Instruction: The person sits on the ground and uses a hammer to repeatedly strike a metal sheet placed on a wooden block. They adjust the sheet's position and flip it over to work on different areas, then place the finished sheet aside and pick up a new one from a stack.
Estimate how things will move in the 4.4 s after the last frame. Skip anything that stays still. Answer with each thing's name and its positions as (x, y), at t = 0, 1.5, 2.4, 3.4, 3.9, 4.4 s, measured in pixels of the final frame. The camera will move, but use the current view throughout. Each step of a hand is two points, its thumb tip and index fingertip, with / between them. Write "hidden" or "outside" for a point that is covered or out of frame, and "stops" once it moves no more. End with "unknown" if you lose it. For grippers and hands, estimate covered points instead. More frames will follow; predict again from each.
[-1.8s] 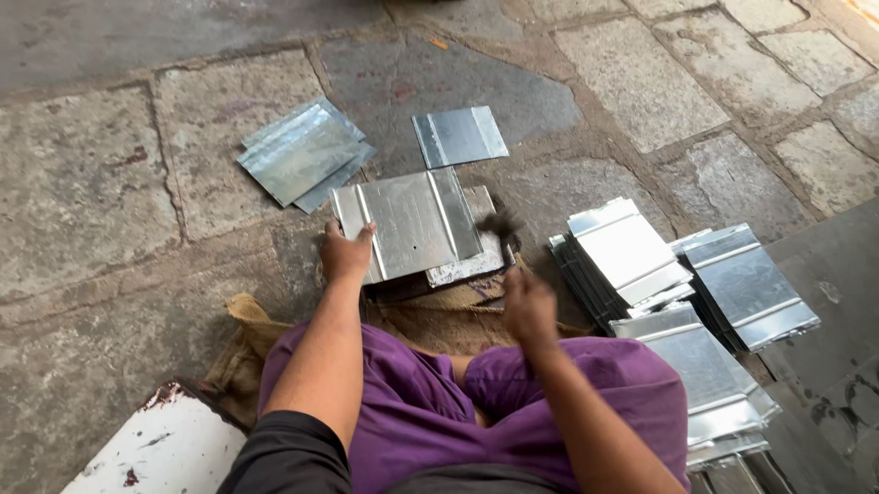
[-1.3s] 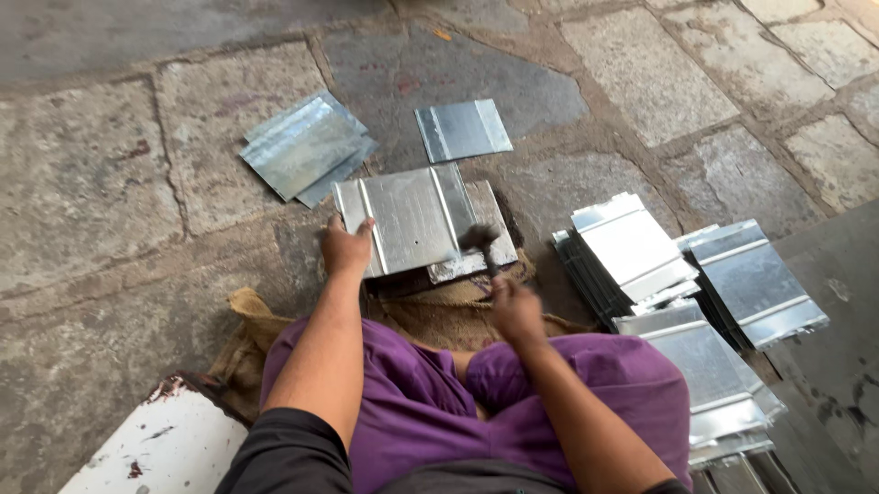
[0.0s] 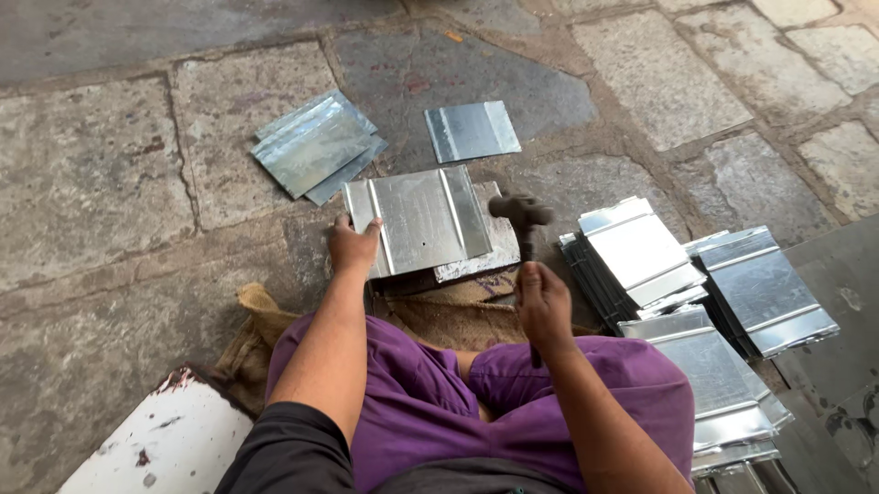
ridged metal sheet with a small hole: (418, 222) (429, 261) stops
ball-peen hammer: (526, 244) (573, 218) (588, 148) (489, 235) (585, 221) (685, 198)
left hand: (380, 219)/(345, 217) (391, 236)/(359, 230) (388, 235)/(354, 231) (388, 235)/(361, 235) (390, 231)/(357, 225) (389, 229)/(356, 224)
right hand: (529, 271)/(519, 295) (543, 245)/(536, 248) (581, 209)/(563, 221) (513, 256)/(511, 249) (550, 254)/(557, 231) (600, 243)/(602, 218)

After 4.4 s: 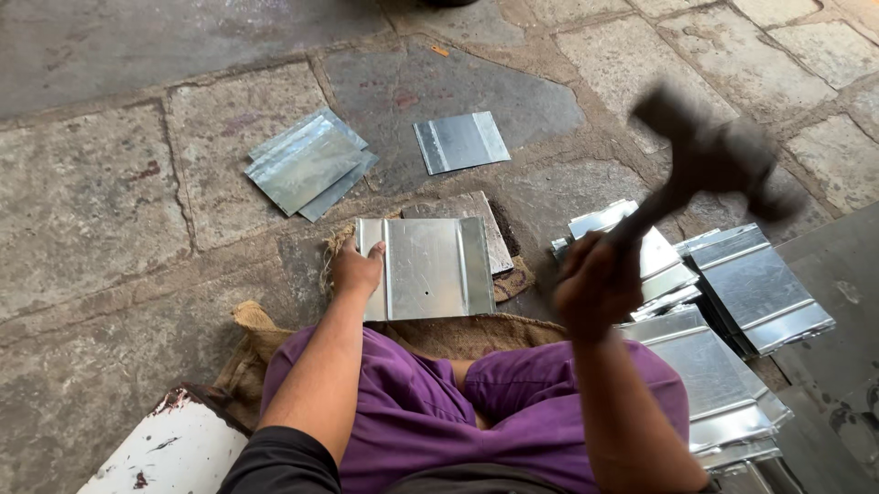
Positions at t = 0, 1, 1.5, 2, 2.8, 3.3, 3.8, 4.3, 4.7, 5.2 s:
ball-peen hammer: (665, 199) (560, 155) (505, 204) (496, 230) (674, 134) (535, 177) (507, 199) (489, 245) (632, 237) (655, 190)
right hand: (585, 246)/(586, 222) (553, 229)/(559, 207) (520, 257)/(531, 229) (511, 267)/(513, 251) (606, 229)/(604, 220) (541, 245)/(550, 220) (524, 250)/(529, 233) (509, 281)/(507, 262) (555, 266)/(560, 248) (567, 251)/(566, 242)

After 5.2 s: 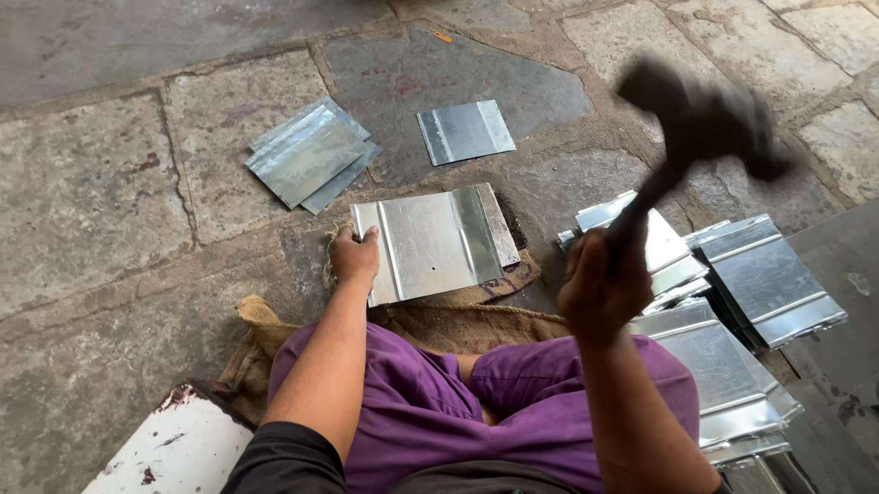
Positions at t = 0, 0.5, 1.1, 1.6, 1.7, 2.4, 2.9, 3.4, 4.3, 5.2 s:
ridged metal sheet with a small hole: (427, 246) (424, 240) (424, 235) (424, 237) (427, 237) (421, 235) stops
ball-peen hammer: (666, 176) (659, 139) (676, 156) (633, 148) (735, 195) (548, 233) (642, 234) (669, 203) (524, 199) (662, 207)
left hand: (374, 228)/(363, 240) (372, 226)/(362, 225) (379, 228)/(356, 227) (380, 227)/(361, 224) (380, 227)/(361, 225) (375, 226)/(358, 224) (375, 224)/(351, 220) (373, 223)/(358, 224) stops
right hand: (574, 239)/(573, 229) (594, 231)/(615, 200) (590, 238)/(590, 226) (588, 234)/(594, 215) (604, 242)/(612, 219) (527, 272)/(530, 253) (557, 265)/(564, 244) (586, 260)/(595, 237) (537, 255)/(537, 248) (594, 247)/(602, 232)

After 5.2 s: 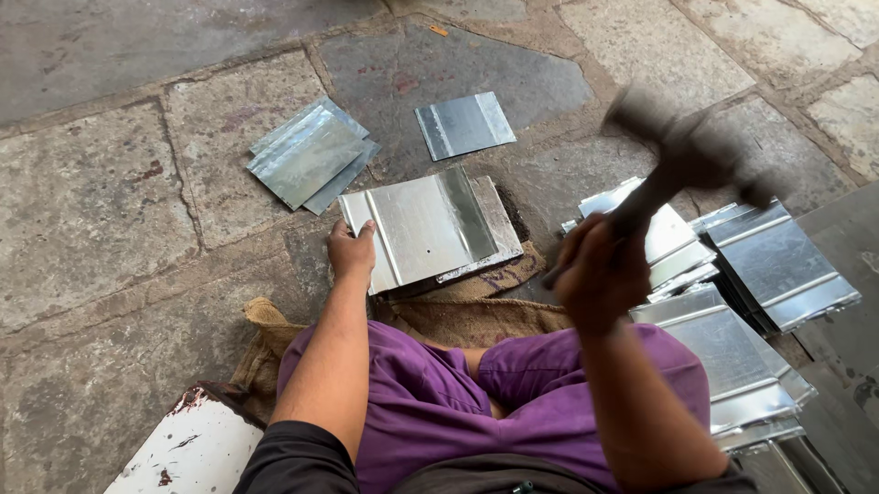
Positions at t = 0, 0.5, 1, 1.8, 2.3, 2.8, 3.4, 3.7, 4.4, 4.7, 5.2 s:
ridged metal sheet with a small hole: (418, 231) (419, 229) (419, 230) (415, 225) (417, 226) (415, 228) (417, 229) (418, 229) (422, 232) (420, 234) (447, 243)
ball-peen hammer: (654, 192) (589, 191) (576, 186) (488, 239) (498, 241) (539, 243) (491, 261) (576, 226) (519, 254) (546, 272) (558, 270)
left hand: (371, 222)/(360, 223) (372, 222)/(362, 223) (371, 220)/(358, 220) (371, 220)/(363, 222) (373, 220)/(364, 220) (369, 222)/(359, 223) (370, 221)/(364, 223) (371, 222)/(365, 226) (377, 227)/(365, 231) (376, 227)/(363, 223) (375, 259)/(384, 219)
right hand: (588, 236)/(595, 220) (555, 241)/(568, 211) (553, 231)/(575, 197) (508, 257)/(509, 236) (519, 261)/(522, 241) (531, 262)/(535, 242) (510, 279)/(509, 257) (558, 271)/(572, 240) (524, 287)/(526, 271) (546, 276)/(535, 277) (550, 269)/(547, 275)

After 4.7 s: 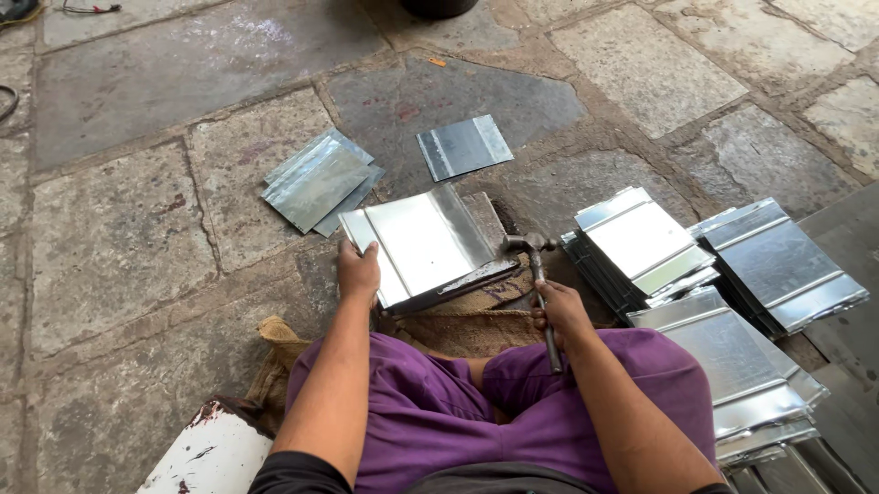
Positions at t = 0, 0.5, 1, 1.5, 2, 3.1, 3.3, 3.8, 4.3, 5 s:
ridged metal sheet with a small hole: (416, 246) (442, 253) (437, 254) (414, 242) (415, 235) (417, 231) (419, 232) (421, 238) stops
ball-peen hammer: (538, 277) (550, 275) (526, 266) (581, 218) (512, 230) (497, 251) (598, 204) (543, 213) (524, 218) (613, 201)
left hand: (374, 241)/(362, 237) (374, 272)/(381, 232) (380, 262)/(371, 270) (375, 235)/(357, 256) (376, 232)/(358, 251) (388, 227)/(357, 243) (389, 229)/(356, 243) (389, 232)/(359, 248) (385, 233)/(354, 243) (385, 236)/(350, 240)
right hand: (539, 282)/(529, 283) (542, 274)/(540, 281) (519, 282)/(521, 272) (563, 258)/(577, 233) (517, 264)/(517, 254) (510, 279)/(507, 264) (571, 252)/(579, 225) (542, 259)/(550, 233) (531, 263)/(534, 251) (575, 257)/(587, 232)

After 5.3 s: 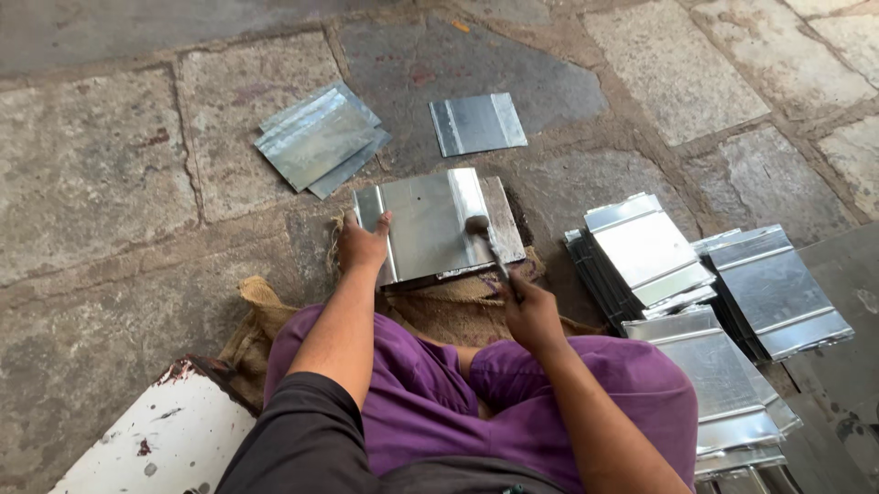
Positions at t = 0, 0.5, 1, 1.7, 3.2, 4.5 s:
ridged metal sheet with a small hole: (426, 226) (425, 229) (427, 232) (430, 232) (430, 238) (432, 244)
ball-peen hammer: (493, 252) (583, 264) (691, 303) (511, 242) (692, 216) (590, 236)
left hand: (390, 214)/(355, 216) (388, 217)/(356, 223) (391, 216)/(357, 223) (394, 217)/(360, 222) (390, 224)/(365, 235) (392, 229)/(366, 243)
right hand: (516, 279)/(519, 265) (554, 282)/(554, 265) (607, 291)/(606, 272) (524, 274)/(521, 266) (636, 262)/(615, 240) (539, 258)/(541, 249)

